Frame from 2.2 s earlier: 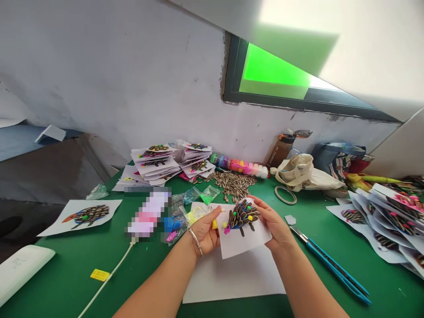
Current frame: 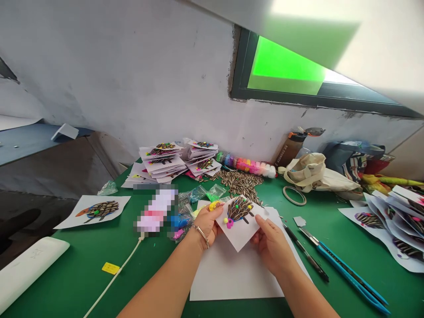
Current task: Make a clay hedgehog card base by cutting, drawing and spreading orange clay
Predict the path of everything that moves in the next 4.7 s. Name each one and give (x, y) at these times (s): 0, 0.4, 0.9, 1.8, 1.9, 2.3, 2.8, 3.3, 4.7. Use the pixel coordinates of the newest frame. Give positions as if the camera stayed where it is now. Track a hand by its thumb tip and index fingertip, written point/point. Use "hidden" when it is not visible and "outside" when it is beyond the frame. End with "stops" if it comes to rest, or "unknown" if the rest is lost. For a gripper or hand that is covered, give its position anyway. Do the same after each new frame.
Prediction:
hedgehog card with seeds and clay dots: (240, 220) (242, 219) (242, 219) (223, 156) (219, 146) (204, 145) (206, 142) stops
bag of yellow clay: (214, 207) (215, 207) (215, 207) (207, 204) (210, 206) (212, 208) (219, 210) (214, 206) (206, 195)
bag of orange clay: hidden hidden hidden (231, 219) (231, 219) (231, 219) (231, 219) (230, 215) (230, 194)
left hand: (226, 207)/(224, 203) (228, 208)/(225, 204) (227, 206)/(225, 204) (210, 197)/(214, 202) (213, 199)/(217, 204) (215, 200)/(216, 205) (226, 204)/(228, 209) (214, 194)/(221, 202) (220, 201)/(213, 197)
right hand: (257, 216)/(255, 222) (259, 216)/(255, 216) (251, 224)/(249, 233) (230, 160)/(231, 162) (224, 150)/(223, 150) (212, 153)/(210, 154) (250, 211)/(243, 212) (233, 219)/(230, 217) (218, 292)/(211, 251)

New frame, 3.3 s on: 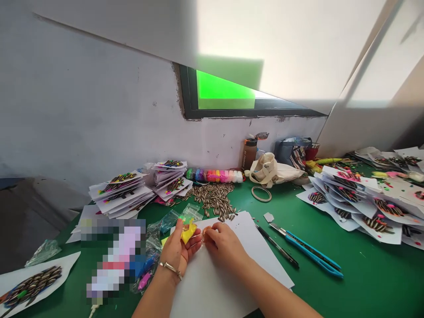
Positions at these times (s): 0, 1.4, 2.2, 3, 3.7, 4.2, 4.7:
bag of yellow clay: (188, 231) (178, 222) (177, 222) (173, 222) (170, 224) stops
bag of orange clay: (207, 236) (201, 213) stops
left hand: (184, 220)/(193, 225) (192, 225)/(185, 222) (187, 227)/(182, 220) (183, 226)/(173, 215) (210, 251)/(209, 239) (215, 282)/(217, 257) (216, 282)/(215, 255)
right hand: (209, 239)/(206, 239) outside/(185, 289) (228, 221)/(225, 225) outside/(223, 303) outside/(220, 298) (192, 234)/(187, 235) (197, 236)/(197, 239)

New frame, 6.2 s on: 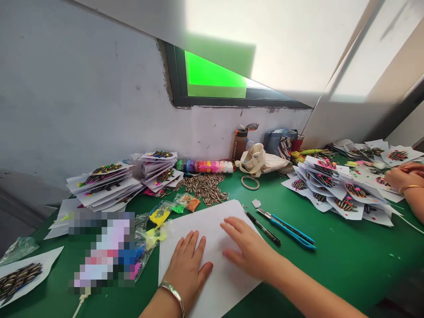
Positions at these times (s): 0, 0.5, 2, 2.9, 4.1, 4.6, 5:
white paper sheet: (211, 249) (211, 249) (209, 287) (209, 250) (211, 246) stops
left hand: (207, 261)/(205, 239) (206, 286)/(207, 251) (184, 271)/(178, 238) (182, 286)/(173, 312) (230, 306)/(231, 265) stops
right hand: (227, 251)/(218, 227) (234, 299)/(229, 295) (268, 297)/outside (248, 253)/(251, 263) (244, 253)/(236, 247) stops

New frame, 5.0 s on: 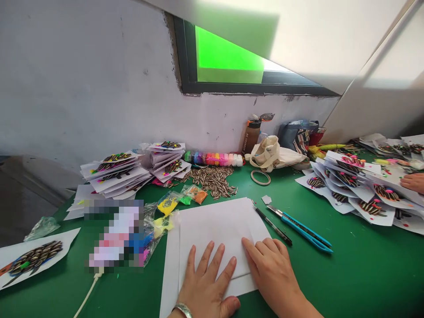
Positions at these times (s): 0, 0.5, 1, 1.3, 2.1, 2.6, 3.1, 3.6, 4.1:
white paper sheet: (217, 240) (217, 238) (220, 243) (222, 247) (221, 251) (222, 251) (222, 250) (224, 252) (223, 248)
left hand: (233, 300)/(236, 261) (240, 299)/(237, 260) (224, 281)/(236, 260) (213, 284)/(225, 268) outside/(222, 259) outside/(213, 266) outside/(203, 284) outside/(218, 267) outside/(226, 263)
right hand: (252, 251)/(242, 241) (261, 248)/(250, 239) (209, 269)/(206, 231) (221, 260)/(215, 230) (220, 256)/(215, 231) (230, 263)/(223, 233) (237, 265)/(229, 235) unknown

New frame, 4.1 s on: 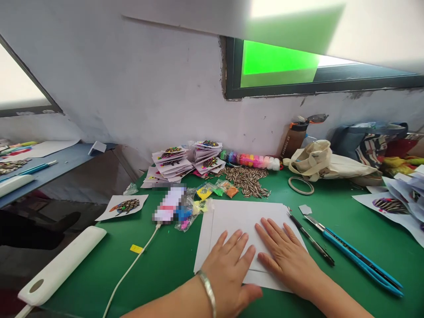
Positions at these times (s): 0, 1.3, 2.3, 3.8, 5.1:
blue utility knife: (353, 254) (353, 254) (353, 254) (333, 236) (335, 288)
left hand: (254, 291)/(250, 248) (241, 261)/(246, 234) (245, 260)/(249, 237) (255, 255)/(256, 231) unknown
right hand: (261, 257)/(256, 228) (216, 270)/(217, 227) (262, 261)/(259, 232) (341, 244)/(344, 236) (350, 301)/(332, 276)

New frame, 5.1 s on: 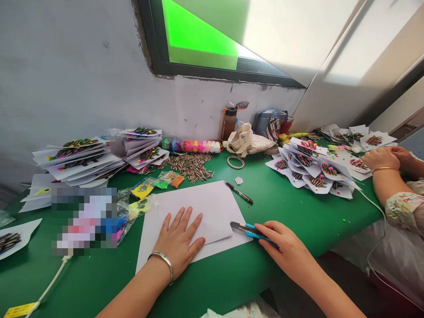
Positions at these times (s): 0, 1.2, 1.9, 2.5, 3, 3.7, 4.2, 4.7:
blue utility knife: (257, 234) (256, 238) (253, 240) (252, 244) (243, 246) (233, 250) (231, 252) (229, 253)
right hand: (264, 239)/(254, 227) (263, 243)/(252, 232) (259, 246)/(247, 234) (256, 250)/(244, 238) (250, 253)/(239, 239) (242, 256)/(232, 243) (241, 259)/(229, 246) (238, 259)/(226, 247)

